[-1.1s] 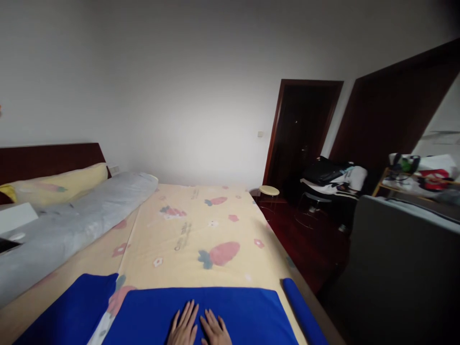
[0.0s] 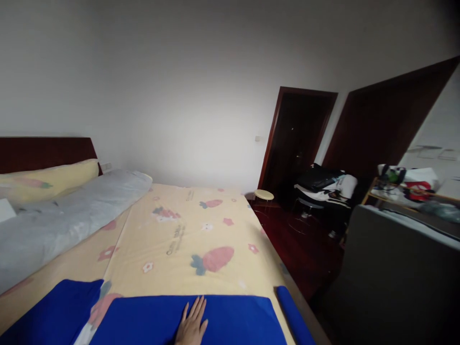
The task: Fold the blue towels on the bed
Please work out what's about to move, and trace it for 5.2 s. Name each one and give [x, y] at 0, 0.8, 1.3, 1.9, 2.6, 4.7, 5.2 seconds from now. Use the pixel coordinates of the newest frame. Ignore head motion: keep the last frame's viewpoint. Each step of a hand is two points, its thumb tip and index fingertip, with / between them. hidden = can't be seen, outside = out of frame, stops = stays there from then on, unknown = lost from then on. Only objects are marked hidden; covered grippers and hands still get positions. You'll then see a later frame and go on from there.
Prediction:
blue towel: [190, 324] [189, 323] [202, 316] [199, 310] [201, 314] outside outside
left hand: [205, 319]/[208, 298] [198, 296]/[202, 288] [200, 262]/[197, 258] [150, 249]/[142, 246] [152, 250]/[153, 243] outside outside

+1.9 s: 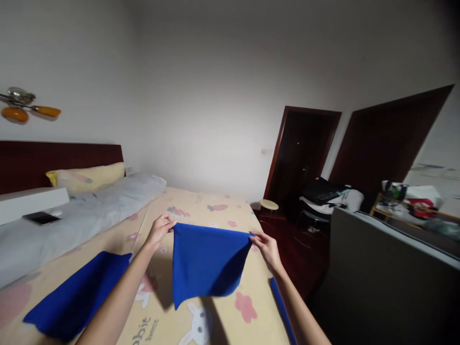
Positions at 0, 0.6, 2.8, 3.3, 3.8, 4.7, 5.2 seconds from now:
blue towel: [208, 261] [209, 264] [203, 320] [205, 316] [205, 311] [209, 298] [208, 287]
left hand: [178, 221]/[171, 221] [179, 221]/[178, 220] [180, 338]/[184, 315] outside/[194, 323] [195, 343]/[206, 325] [190, 294]/[191, 280] [197, 285]/[200, 272]
right hand: [250, 237]/[250, 233] [248, 233]/[248, 229] outside/[223, 323] outside/[211, 337] outside/[196, 331] [226, 300]/[230, 289] [215, 293]/[215, 280]

